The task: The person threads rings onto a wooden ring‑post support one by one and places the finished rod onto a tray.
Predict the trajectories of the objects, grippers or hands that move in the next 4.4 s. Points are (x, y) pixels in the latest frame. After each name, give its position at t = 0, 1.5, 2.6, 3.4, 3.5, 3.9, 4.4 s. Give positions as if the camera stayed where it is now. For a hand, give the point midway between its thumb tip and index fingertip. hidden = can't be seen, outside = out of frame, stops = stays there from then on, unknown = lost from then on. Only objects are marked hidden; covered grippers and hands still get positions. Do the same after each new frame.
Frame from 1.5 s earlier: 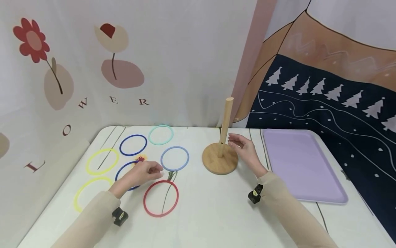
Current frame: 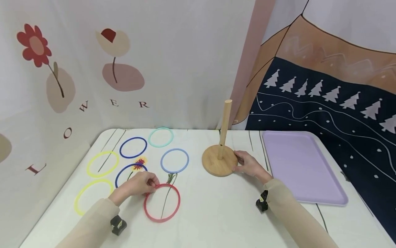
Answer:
red plastic ring: (162, 203) (224, 110) (217, 141) (218, 153) (219, 153) (220, 155) (221, 156)
left hand: (151, 189) (201, 110) (198, 139) (200, 150) (201, 150) (202, 152) (202, 155)

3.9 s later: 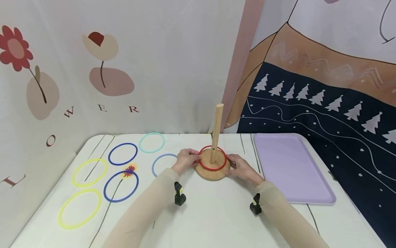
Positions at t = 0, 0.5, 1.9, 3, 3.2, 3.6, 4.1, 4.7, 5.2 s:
light blue plastic ring: (166, 166) (166, 166) (166, 166) (166, 168) (165, 167) (167, 160) (177, 140) (184, 121) (201, 112)
left hand: (194, 156) (195, 159) (149, 158) (148, 163) (147, 162) (149, 155) (158, 139) (166, 122) (181, 111)

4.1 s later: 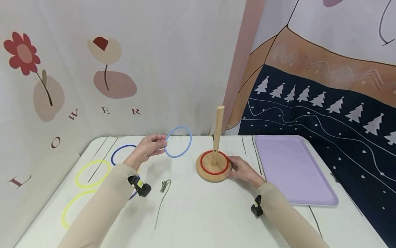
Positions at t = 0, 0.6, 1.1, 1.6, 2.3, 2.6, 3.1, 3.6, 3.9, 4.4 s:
light blue plastic ring: (178, 142) (185, 122) (202, 114) (219, 120) (213, 153) (214, 159) stops
left hand: (160, 141) (168, 124) (182, 113) (197, 117) (194, 149) (196, 154) (197, 156) (197, 157) (195, 156) (172, 156)

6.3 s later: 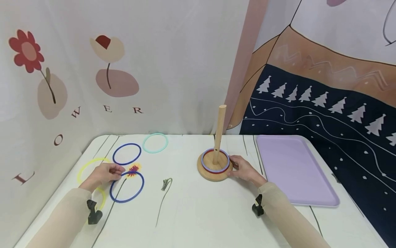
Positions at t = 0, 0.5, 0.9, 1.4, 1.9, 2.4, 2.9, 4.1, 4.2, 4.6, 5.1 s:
dark blue plastic ring: (127, 187) (132, 184) (140, 174) (158, 149) (174, 133) (194, 121) (211, 115) (212, 146) (211, 150) (213, 157) (215, 159)
left hand: (115, 176) (117, 177) (124, 168) (140, 145) (155, 131) (174, 119) (191, 113) (194, 143) (194, 147) (196, 152) (198, 153)

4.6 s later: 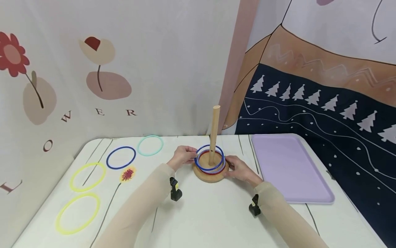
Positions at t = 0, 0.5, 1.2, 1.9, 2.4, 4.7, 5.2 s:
left hand: (192, 154) (194, 155) (194, 156) (177, 153) (157, 157) unknown

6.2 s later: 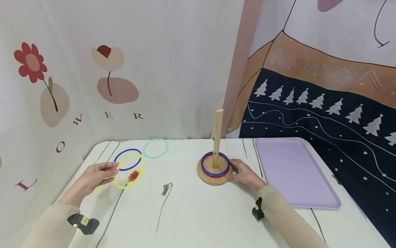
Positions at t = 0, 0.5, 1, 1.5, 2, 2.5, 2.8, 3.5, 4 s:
yellow plastic ring: (129, 170) (157, 139) (191, 123) (211, 120) (217, 127) (212, 152) (212, 159) (215, 161) (216, 163)
left hand: (113, 169) (139, 136) (172, 120) (192, 117) (199, 125) (195, 150) (195, 155) (198, 157) (199, 158)

